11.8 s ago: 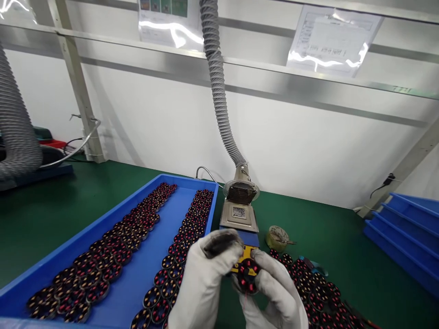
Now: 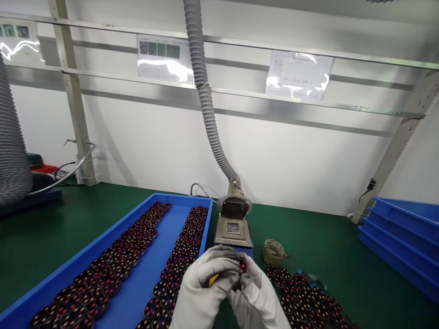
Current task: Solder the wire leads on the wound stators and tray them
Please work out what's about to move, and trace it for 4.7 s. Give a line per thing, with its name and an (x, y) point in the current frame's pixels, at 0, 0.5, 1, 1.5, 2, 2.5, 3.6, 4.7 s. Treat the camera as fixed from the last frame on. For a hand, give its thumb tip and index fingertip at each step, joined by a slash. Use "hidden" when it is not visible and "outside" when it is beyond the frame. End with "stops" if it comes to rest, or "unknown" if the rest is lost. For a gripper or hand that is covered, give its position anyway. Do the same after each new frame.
black wound stator with red leads: (239, 271) (236, 271) (245, 277) (245, 277) (244, 277) (247, 268) (234, 285) (231, 289)
left hand: (233, 271)/(241, 272) (226, 265)/(232, 268) (251, 300)/(250, 267) (224, 269)/(228, 257) (220, 269)/(223, 260) (224, 273)/(222, 252) (230, 269)/(221, 244) (233, 263)/(228, 248)
right hand: (242, 271)/(239, 256) (246, 274)/(238, 256) (256, 267)/(239, 263) (256, 275)/(241, 260) (246, 265)/(236, 261) (246, 281)/(254, 257) (238, 290)/(237, 286) (234, 298)/(241, 284)

